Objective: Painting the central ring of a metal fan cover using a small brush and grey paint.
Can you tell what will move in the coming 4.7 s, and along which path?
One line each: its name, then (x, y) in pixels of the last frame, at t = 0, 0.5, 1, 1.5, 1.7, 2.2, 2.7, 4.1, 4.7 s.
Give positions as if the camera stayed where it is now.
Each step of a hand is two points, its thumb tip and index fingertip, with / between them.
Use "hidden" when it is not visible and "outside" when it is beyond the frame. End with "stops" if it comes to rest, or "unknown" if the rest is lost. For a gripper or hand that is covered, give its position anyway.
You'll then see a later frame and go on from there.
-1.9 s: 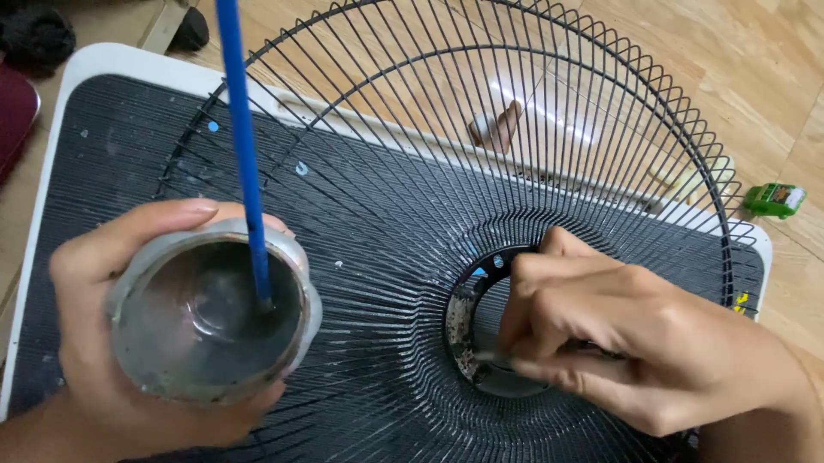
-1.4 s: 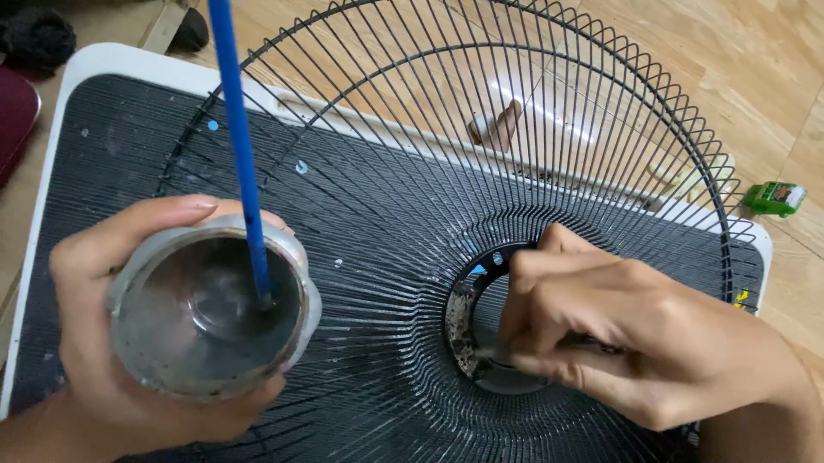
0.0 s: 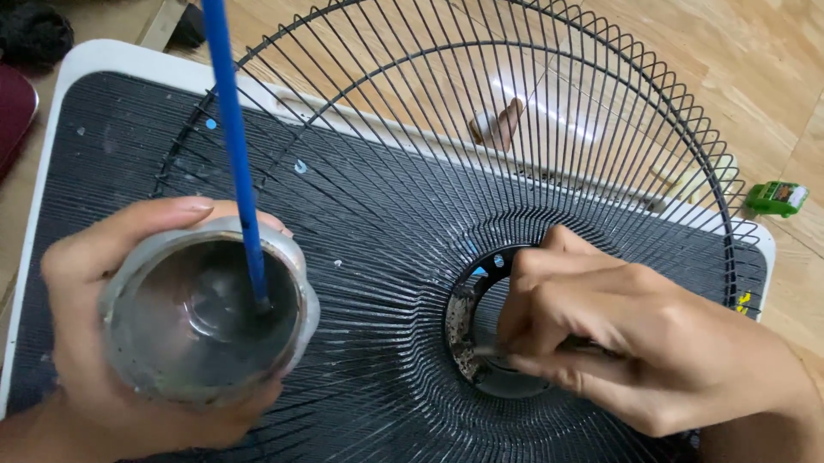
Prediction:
right hand: (529, 365)/(550, 379) (532, 375)/(557, 386) (522, 357)/(557, 367) (532, 360)/(548, 375) (543, 363)/(546, 375) (539, 354)/(559, 368) (535, 357)/(549, 370) (540, 359)/(558, 375) (536, 362)/(534, 372)

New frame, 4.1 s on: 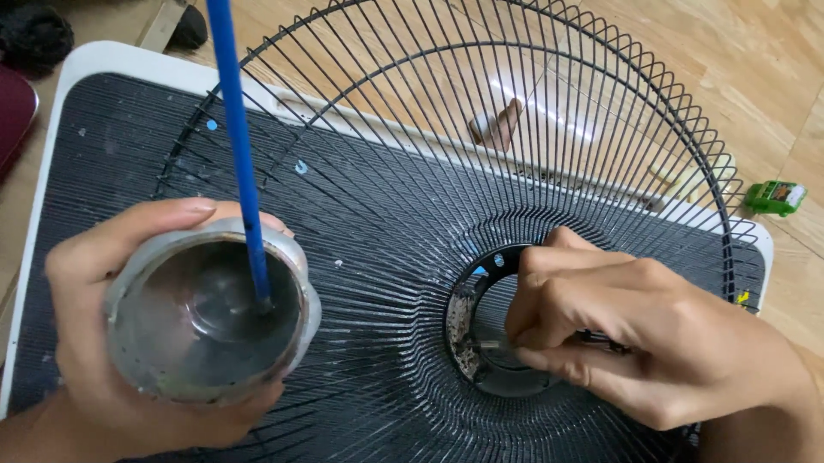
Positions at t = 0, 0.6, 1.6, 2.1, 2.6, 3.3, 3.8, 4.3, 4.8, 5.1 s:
thin metal hand tool: (564, 345) (556, 343) (555, 339) (556, 340) (555, 335) (556, 338) (560, 362) (558, 346) (560, 353) (560, 354)
left hand: (292, 370)/(181, 211) (281, 384)/(181, 206) (283, 385)/(179, 210) (280, 387)/(178, 211) (283, 385)/(180, 208) (285, 383)/(183, 209) (281, 384)/(183, 209) (284, 378)/(182, 209) (281, 384)/(184, 211) (281, 384)/(178, 211)
right hand: (542, 358)/(560, 373) (538, 361)/(536, 371) (526, 346)/(544, 360) (530, 353)/(551, 364) (525, 345)/(538, 360) (522, 348)/(551, 358) (524, 375)/(565, 389) (524, 354)/(556, 372) (531, 364)/(542, 382) (531, 368)/(551, 380)

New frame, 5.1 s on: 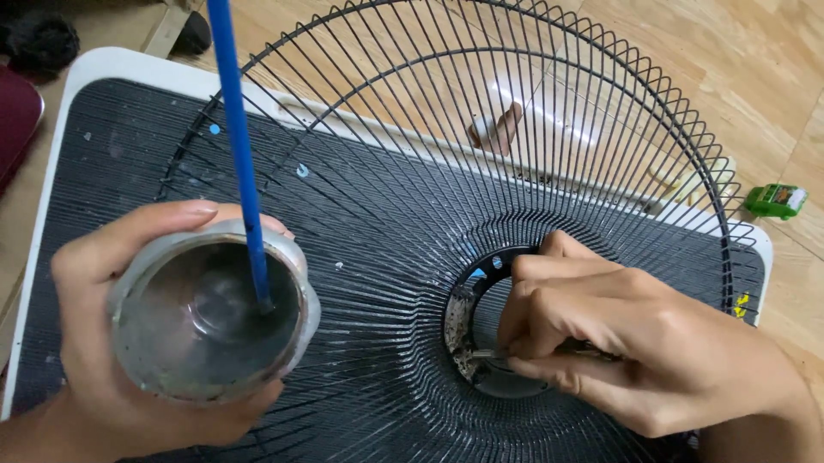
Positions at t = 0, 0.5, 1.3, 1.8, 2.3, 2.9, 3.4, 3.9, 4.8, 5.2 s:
thin metal hand tool: (556, 355) (558, 353) (557, 360) (562, 361) (562, 362) (566, 367) (565, 367) (567, 367) (559, 365) (552, 379)
right hand: (528, 368)/(548, 381) (536, 367)/(548, 381) (525, 370)/(554, 386) (529, 372)/(559, 388) (531, 376)/(558, 389) (544, 384)/(549, 397) (531, 379)/(553, 390) (531, 378)/(565, 392) (520, 376)/(545, 381) (493, 379)/(557, 390)

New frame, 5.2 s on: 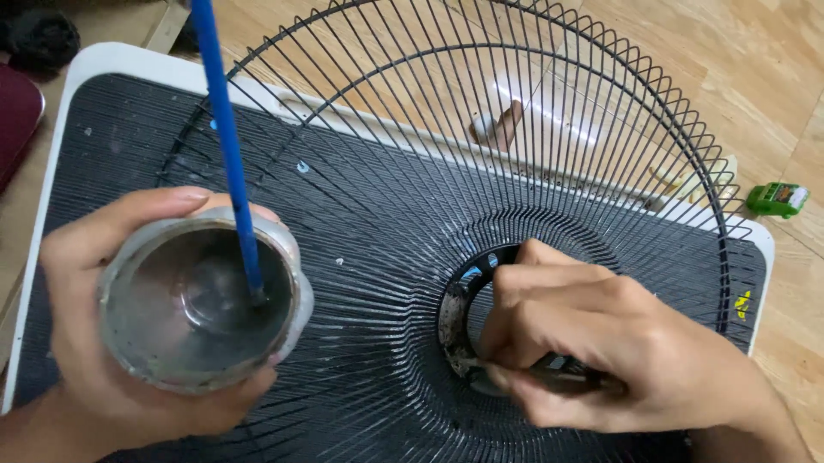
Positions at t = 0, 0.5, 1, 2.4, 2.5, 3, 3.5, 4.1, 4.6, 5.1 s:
right hand: (486, 372)/(550, 384) (492, 370)/(505, 374) (491, 390)/(493, 385) (511, 381)/(533, 396) (494, 371)/(526, 386) (506, 379)/(524, 396) (521, 386)/(513, 402) (516, 386)/(525, 405) (513, 393)/(522, 411) (509, 385)/(538, 401)

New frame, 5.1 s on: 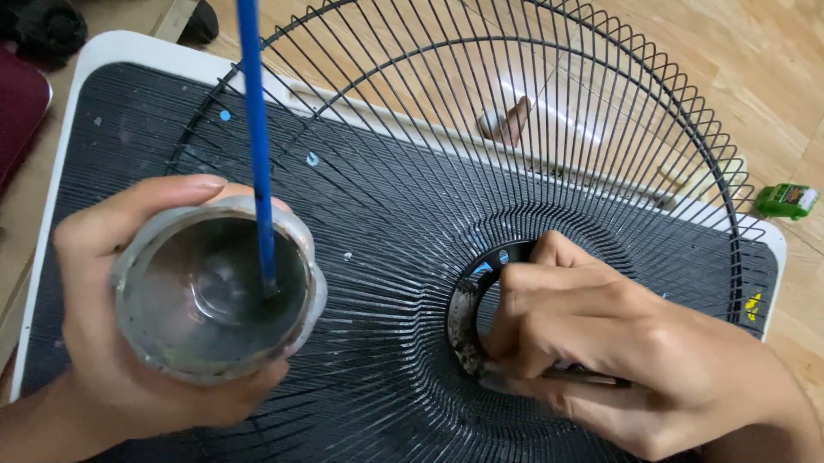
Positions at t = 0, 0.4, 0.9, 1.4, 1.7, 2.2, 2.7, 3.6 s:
left hand: (282, 366)/(185, 187) (289, 364)/(190, 189) (290, 367)/(186, 189) (289, 372)/(181, 186) (283, 370)/(186, 188) (288, 364)/(185, 189) (295, 352)/(187, 187) (278, 372)/(177, 191)
right hand: (520, 384)/(549, 401) (540, 390)/(532, 411) (518, 384)/(540, 398) (498, 380)/(530, 391) (508, 385)/(552, 402) (540, 394)/(540, 413) (564, 398)/(555, 415) outside/(755, 247)

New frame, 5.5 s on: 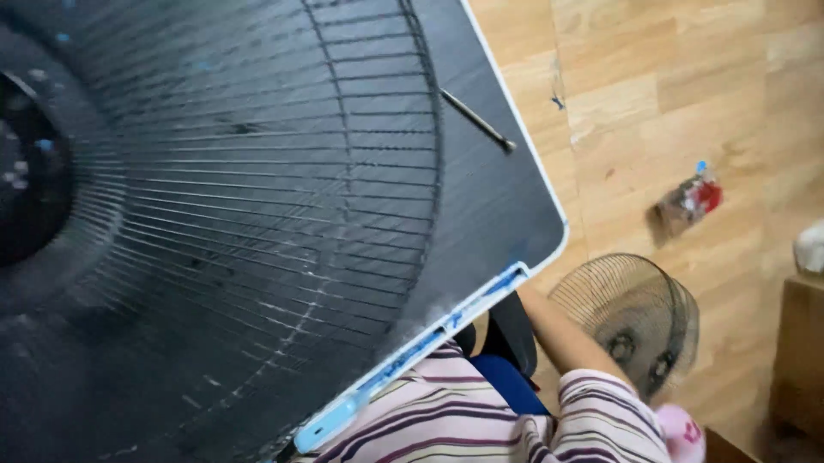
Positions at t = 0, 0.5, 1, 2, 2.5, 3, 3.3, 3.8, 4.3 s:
white toothbrush: hidden hidden (454, 27) outside outside outside outside outside outside
right hand: (503, 223)/(504, 208) (517, 85)/(511, 83) outside outside outside outside outside outside outside

